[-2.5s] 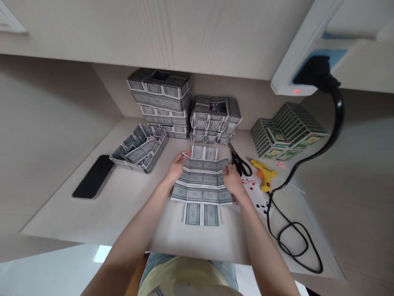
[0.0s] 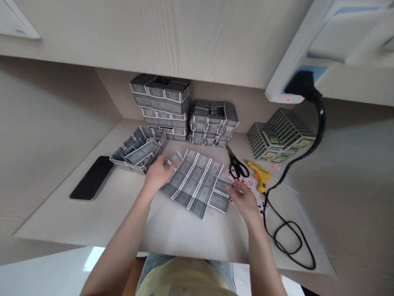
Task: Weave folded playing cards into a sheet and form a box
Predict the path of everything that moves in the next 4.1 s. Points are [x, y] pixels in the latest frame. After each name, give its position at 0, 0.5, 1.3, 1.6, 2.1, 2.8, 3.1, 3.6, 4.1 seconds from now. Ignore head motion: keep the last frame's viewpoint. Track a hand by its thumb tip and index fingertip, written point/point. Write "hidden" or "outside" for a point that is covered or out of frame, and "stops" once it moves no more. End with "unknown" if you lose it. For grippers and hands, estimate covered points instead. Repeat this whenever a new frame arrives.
left hand: [174, 164]/[168, 158] [171, 166]/[163, 169] [176, 168]/[170, 172] [168, 169]/[162, 166] [197, 192]/[196, 174] [208, 198]/[208, 181] [207, 199]/[208, 182] unknown
right hand: [229, 186]/[235, 180] [226, 180]/[228, 179] [222, 177]/[223, 179] [231, 176]/[234, 171] [206, 192]/[204, 180] [212, 163]/[214, 153] [209, 161]/[210, 159] [203, 163]/[203, 159] [206, 172]/[202, 172]

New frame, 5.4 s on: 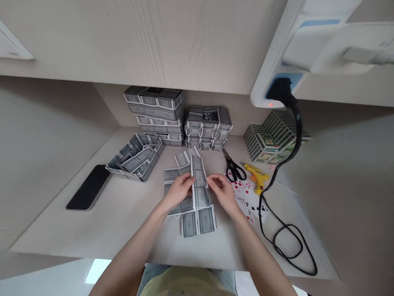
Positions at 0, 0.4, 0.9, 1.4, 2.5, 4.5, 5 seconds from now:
woven playing card sheet: [195, 194] [200, 188] [208, 177] [200, 175] [199, 177] [197, 195] [195, 198]
left hand: [197, 178]/[199, 180] [198, 172]/[202, 172] [209, 156]/[212, 157] [202, 164]/[206, 165] [198, 168]/[200, 162] [211, 156]/[207, 159] [212, 162]/[209, 163]
right hand: [209, 181]/[208, 179] [208, 185]/[203, 171] [220, 171]/[207, 167] [211, 179]/[218, 159] [213, 187]/[210, 169] unknown

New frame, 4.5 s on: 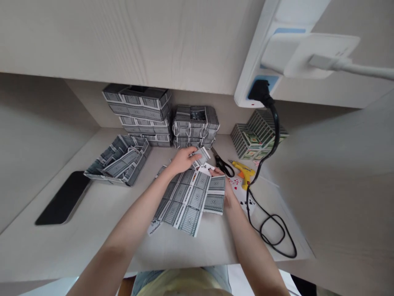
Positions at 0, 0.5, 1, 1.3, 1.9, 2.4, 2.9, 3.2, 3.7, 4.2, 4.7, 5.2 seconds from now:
woven playing card sheet: [188, 196] [186, 198] [185, 203] [186, 201] [184, 208] [181, 211] [179, 213] [179, 213] [186, 208] [188, 189] [189, 194] [188, 196]
left hand: [200, 156]/[196, 159] [201, 161]/[199, 163] [203, 165]/[202, 165] [202, 161]/[200, 163] [202, 168]/[201, 169] [203, 172]/[202, 173] [202, 172]/[201, 173] [201, 173]/[201, 175] [198, 167]/[195, 169] [178, 161]/[176, 161] [176, 174]/[176, 164] [174, 165]/[175, 166]

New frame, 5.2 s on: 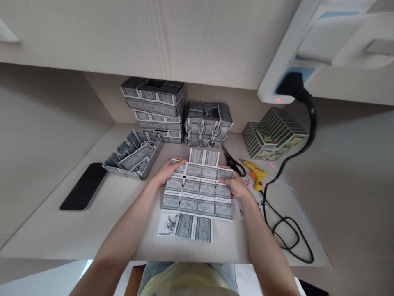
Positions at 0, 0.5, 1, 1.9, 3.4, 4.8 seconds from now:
left hand: [185, 161]/[186, 162] [187, 164]/[187, 168] [191, 172]/[189, 169] [189, 164]/[187, 164] [187, 165]/[183, 166] [178, 170]/[182, 167]
right hand: [220, 181]/[218, 169] [220, 181]/[219, 169] [219, 180]/[218, 169] [221, 172]/[228, 159] [191, 187]/[192, 171] [205, 162]/[203, 159]

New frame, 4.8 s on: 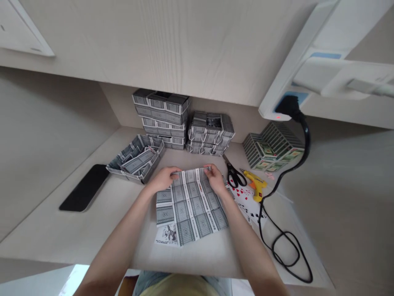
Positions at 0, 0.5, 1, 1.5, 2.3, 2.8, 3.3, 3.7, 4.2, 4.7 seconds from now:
woven playing card sheet: [196, 205] [195, 206] [194, 200] [197, 196] [194, 195] [196, 194] [196, 193] [193, 191] [196, 199] [198, 201]
red hearts playing card: [242, 193] [242, 193] [242, 193] [242, 193] [242, 193] [240, 193] [239, 193] [238, 193] [236, 191] [237, 181]
left hand: [179, 176]/[183, 173] [181, 179]/[183, 172] [180, 176]/[177, 177] [188, 184]/[183, 171] [197, 195]/[193, 181] [168, 192]/[170, 183] [165, 198]/[170, 181] [166, 210]/[164, 193] [174, 217]/[181, 215] [195, 170]/[187, 159]
right hand: [206, 170]/[204, 167] [204, 172]/[205, 170] [207, 170]/[208, 169] [218, 178]/[214, 175] [206, 192]/[198, 183] [232, 185]/[228, 180] [234, 186]/[232, 179] [236, 201]/[240, 189] [238, 196]/[242, 187] [235, 191]/[242, 179]

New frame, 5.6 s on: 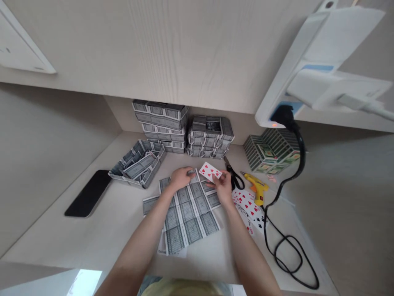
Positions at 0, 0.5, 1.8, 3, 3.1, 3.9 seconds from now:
left hand: [194, 174]/[194, 171] [193, 174]/[194, 171] [193, 172]/[195, 173] [186, 179]/[195, 174] [185, 180]/[194, 173] [185, 181]/[188, 178]
right hand: [214, 176]/[221, 172] [212, 177]/[215, 174] [208, 171]/[205, 169] [206, 177]/[207, 176] stops

